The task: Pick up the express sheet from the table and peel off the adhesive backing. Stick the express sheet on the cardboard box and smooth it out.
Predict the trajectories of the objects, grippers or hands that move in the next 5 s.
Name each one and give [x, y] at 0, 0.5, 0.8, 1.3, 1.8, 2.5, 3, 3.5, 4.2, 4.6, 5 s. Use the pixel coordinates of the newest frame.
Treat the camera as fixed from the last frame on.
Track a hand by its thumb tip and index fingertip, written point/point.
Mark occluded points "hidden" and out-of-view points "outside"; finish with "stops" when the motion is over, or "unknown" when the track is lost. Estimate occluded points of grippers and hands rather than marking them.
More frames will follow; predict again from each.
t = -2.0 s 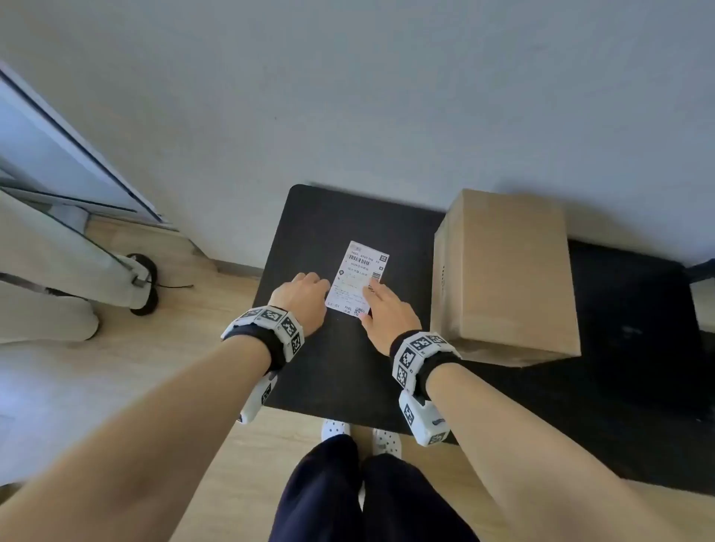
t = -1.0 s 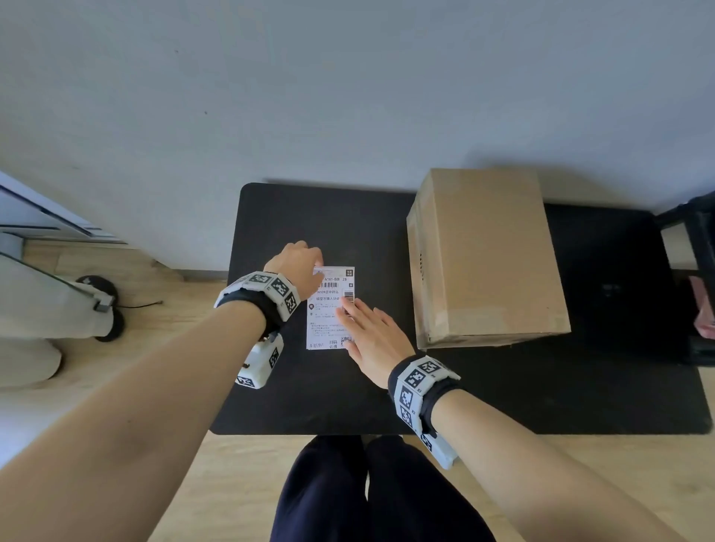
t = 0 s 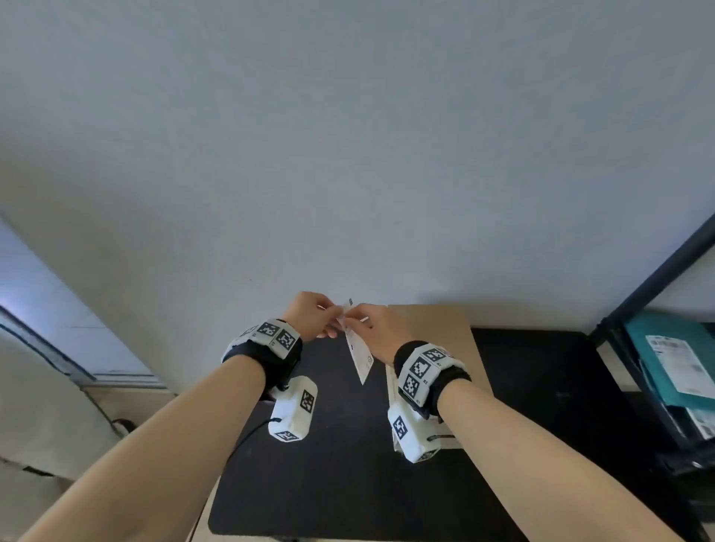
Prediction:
white printed shipping label: [357, 349] [371, 341] [380, 345] [391, 329] [408, 317] [438, 323] [427, 325] [418, 305] [424, 313] [439, 327] [432, 341]
white backing paper: hidden hidden hidden [375, 330] [358, 340] [334, 373] [335, 412] [335, 404] [333, 392] stops
left hand: [339, 308]/[339, 318] [376, 302]/[379, 311] [386, 307]/[388, 315] [358, 336]/[359, 338] [323, 350]/[326, 351] [306, 381]/[309, 383] [314, 390]/[319, 397] [419, 329]/[394, 317] [407, 315]/[404, 316] [424, 337]/[419, 333] [421, 353]/[416, 346]
right hand: [346, 317]/[344, 319] [380, 308]/[378, 313] [391, 309]/[388, 315] [413, 307]/[408, 311] [436, 300]/[432, 302] [471, 310]/[465, 311] [455, 317]/[449, 317] [439, 294]/[432, 299] [465, 300]/[464, 309] [458, 341]/[458, 344] [446, 357]/[458, 349]

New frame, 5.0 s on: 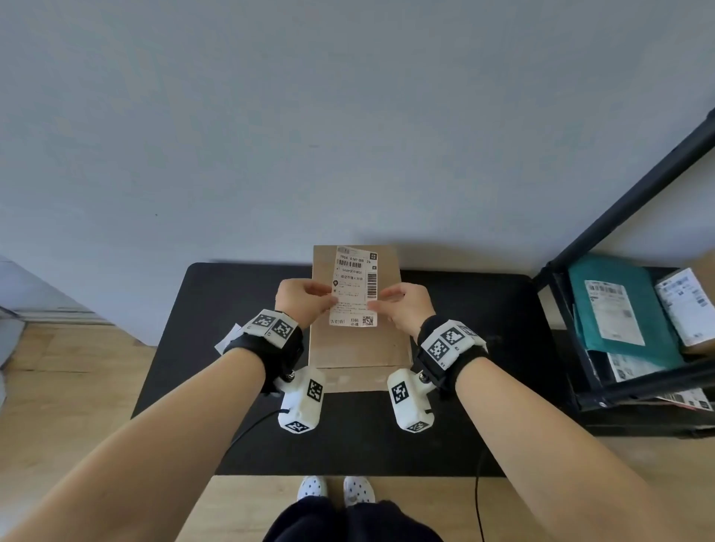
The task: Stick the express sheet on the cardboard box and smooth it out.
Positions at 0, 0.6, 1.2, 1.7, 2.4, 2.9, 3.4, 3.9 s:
white printed shipping label: [354, 287] [357, 298] stops
left hand: [337, 300]/[333, 292] [340, 308]/[326, 299] [337, 308]/[328, 298] [336, 311]/[330, 302] [343, 356]/[335, 295] [341, 357]/[340, 290] [341, 359]/[341, 283] [341, 358]/[337, 272]
right hand: [364, 304]/[376, 296] [369, 310]/[380, 303] [369, 313]/[380, 303] [372, 313]/[381, 304] [358, 352]/[354, 320] [374, 364]/[373, 327] [374, 328]/[373, 301] [369, 285]/[369, 264]

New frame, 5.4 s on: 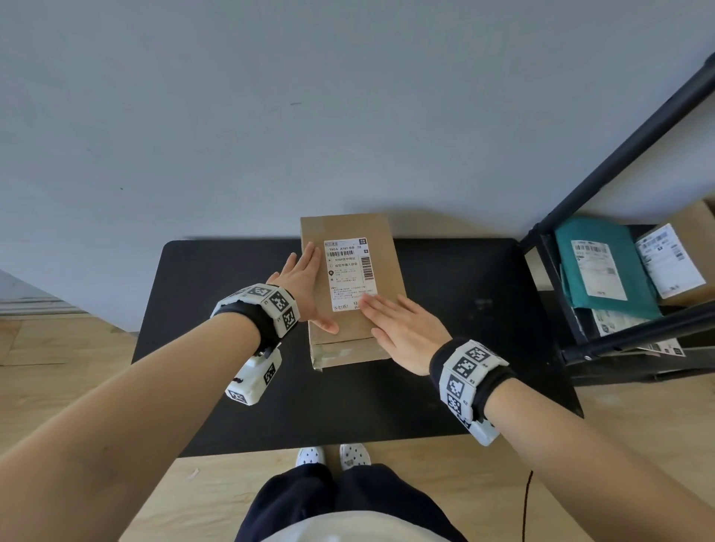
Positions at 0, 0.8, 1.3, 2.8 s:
left hand: [339, 334]/[317, 247] [338, 333]/[316, 246] [338, 333]/[316, 248] [334, 322]/[343, 286]
right hand: [373, 326]/[361, 296] [350, 290]/[347, 262] [346, 268]/[344, 244] [383, 324]/[380, 291]

